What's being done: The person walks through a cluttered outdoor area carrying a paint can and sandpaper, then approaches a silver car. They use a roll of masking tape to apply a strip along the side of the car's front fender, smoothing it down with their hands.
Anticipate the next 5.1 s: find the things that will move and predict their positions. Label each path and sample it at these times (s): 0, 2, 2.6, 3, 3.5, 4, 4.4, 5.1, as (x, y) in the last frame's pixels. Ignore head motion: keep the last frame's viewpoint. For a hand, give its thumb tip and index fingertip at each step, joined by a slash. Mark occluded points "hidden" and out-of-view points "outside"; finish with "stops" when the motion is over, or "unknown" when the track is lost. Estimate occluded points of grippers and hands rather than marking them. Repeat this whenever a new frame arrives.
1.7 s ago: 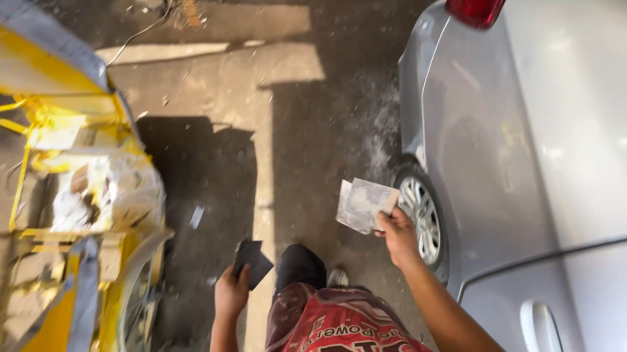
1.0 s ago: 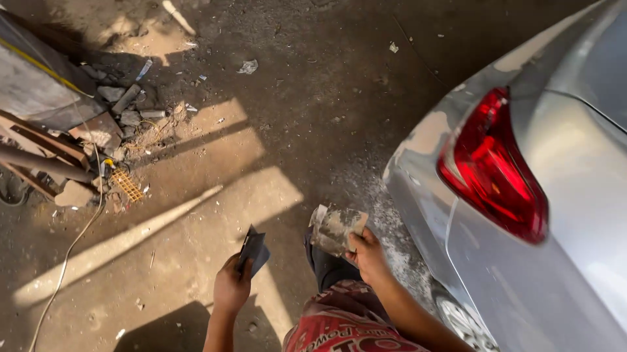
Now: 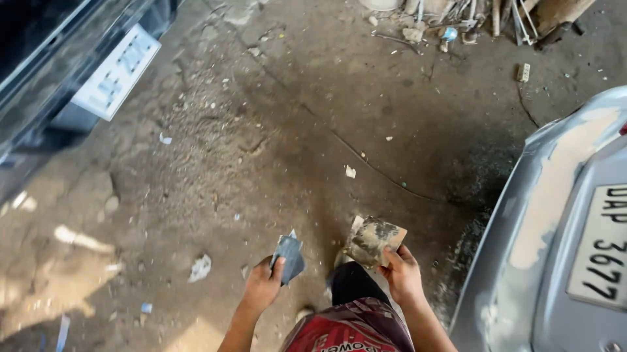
dark metal putty spreader: (288, 257) outside outside outside (314, 61) (269, 143) (258, 269) outside
gray metal putty spreader: hidden hidden hidden hidden (319, 58) (233, 119) (245, 247) outside
left hand: (282, 258)/(281, 259) outside outside outside (330, 44)/(315, 65) (273, 143)/(272, 167) (260, 274)/(256, 284) outside
right hand: (388, 248)/(384, 244) outside outside outside (315, 49)/(304, 60) (229, 112)/(217, 121) (237, 241)/(233, 252) outside

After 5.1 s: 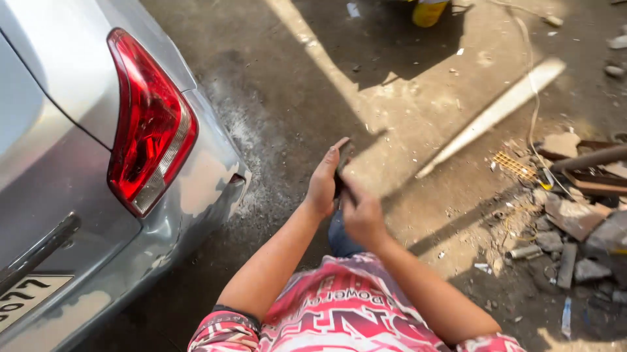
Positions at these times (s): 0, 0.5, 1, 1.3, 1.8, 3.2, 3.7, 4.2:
dark metal putty spreader: (341, 159) (330, 13) outside outside outside outside outside outside
gray metal putty spreader: (344, 186) (335, 18) outside outside outside outside outside outside
left hand: (334, 155)/(348, 146) (319, 15)/(324, 11) outside outside outside unknown
right hand: (344, 192)/(341, 172) (332, 15)/(329, 7) outside outside outside outside outside outside

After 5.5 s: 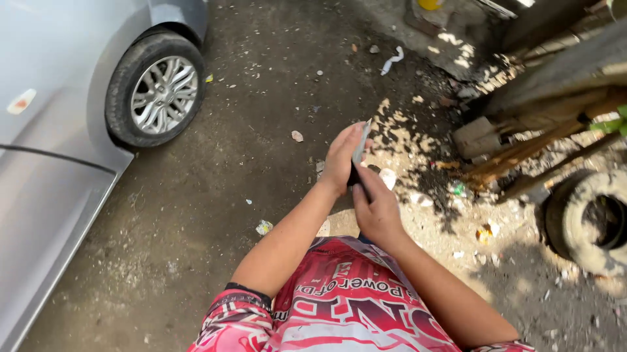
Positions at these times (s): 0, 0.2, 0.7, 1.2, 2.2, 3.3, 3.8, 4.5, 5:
dark metal putty spreader: (361, 145) (357, 109) (375, 125) (324, 127) (333, 88) (276, 146) (270, 173) (233, 212) (246, 246)
gray metal putty spreader: (357, 176) (356, 132) (376, 97) (340, 113) (343, 113) hidden (259, 109) (257, 203) (268, 235)
left hand: (359, 137)/(369, 130) (343, 100)/(356, 94) (368, 102)/(366, 96) (324, 133)/(317, 125) (337, 114)/(312, 78) (254, 138)/(267, 130) (256, 175)/(264, 173) (198, 233)/(212, 201) (233, 260)/(222, 247)
right hand: (363, 179)/(364, 156) (363, 134)/(358, 116) (364, 69)/(360, 57) (353, 104)/(348, 99) (354, 82)/(336, 96) unknown

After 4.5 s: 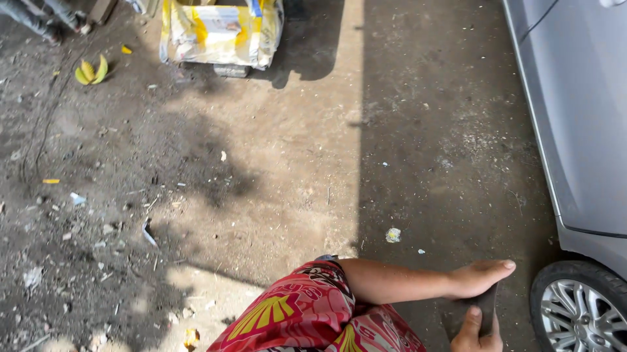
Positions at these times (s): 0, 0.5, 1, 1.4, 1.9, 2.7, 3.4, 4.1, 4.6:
dark metal putty spreader: (485, 296) (465, 284) (439, 255) (439, 238) (456, 313) (467, 289) (380, 169) (349, 59) (321, 42)
gray metal putty spreader: (470, 318) (455, 307) (460, 295) (451, 298) (455, 317) (473, 301) (379, 178) (388, 73) (352, 60)
left hand: (511, 271)/(509, 296) (476, 275)/(482, 269) (440, 265)/(456, 255) (445, 248)/(448, 240) (487, 285)/(497, 286) (461, 327)/(475, 267) (385, 178)/(383, 145) (352, 61)/(353, 58) (323, 39)/(324, 51)
right hand: (487, 310)/(493, 303) (476, 301)/(476, 291) (483, 298)/(502, 290) (450, 302)/(456, 293) (456, 322)/(457, 340) (469, 320)/(459, 310) (387, 177)/(385, 169) (395, 66)/(397, 63) (357, 47)/(357, 50)

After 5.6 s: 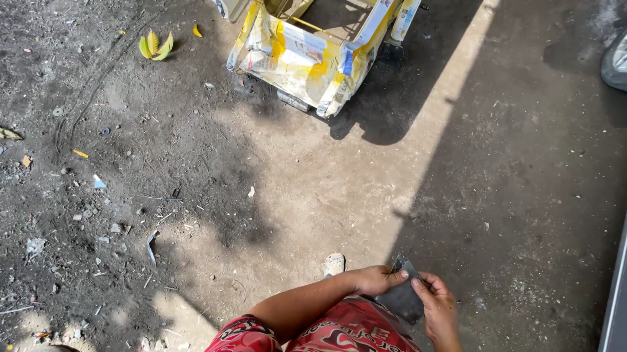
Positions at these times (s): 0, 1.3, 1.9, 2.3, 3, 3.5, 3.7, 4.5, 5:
dark metal putty spreader: (402, 284) outside outside outside outside (271, 333) outside outside (180, 248)
left hand: (408, 274)/(394, 277) outside outside outside outside outside/(247, 346) outside outside (174, 253)/(181, 249)
right hand: (417, 280)/(417, 274) outside outside outside outside outside outside (357, 310)/(359, 306) (217, 241)/(221, 237)

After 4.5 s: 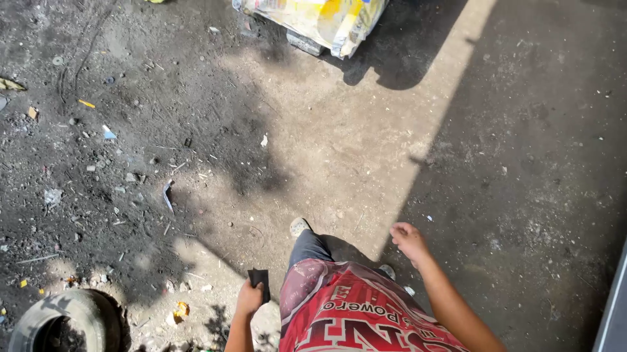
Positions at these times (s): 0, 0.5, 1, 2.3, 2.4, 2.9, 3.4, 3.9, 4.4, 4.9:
dark metal putty spreader: (259, 285) (215, 158) outside outside outside outside outside outside outside outside
left hand: (261, 280)/(257, 276) (210, 161)/(216, 159) outside outside outside outside outside outside outside outside
right hand: (390, 227)/(390, 225) (252, 152)/(253, 152) outside outside outside outside outside outside outside outside

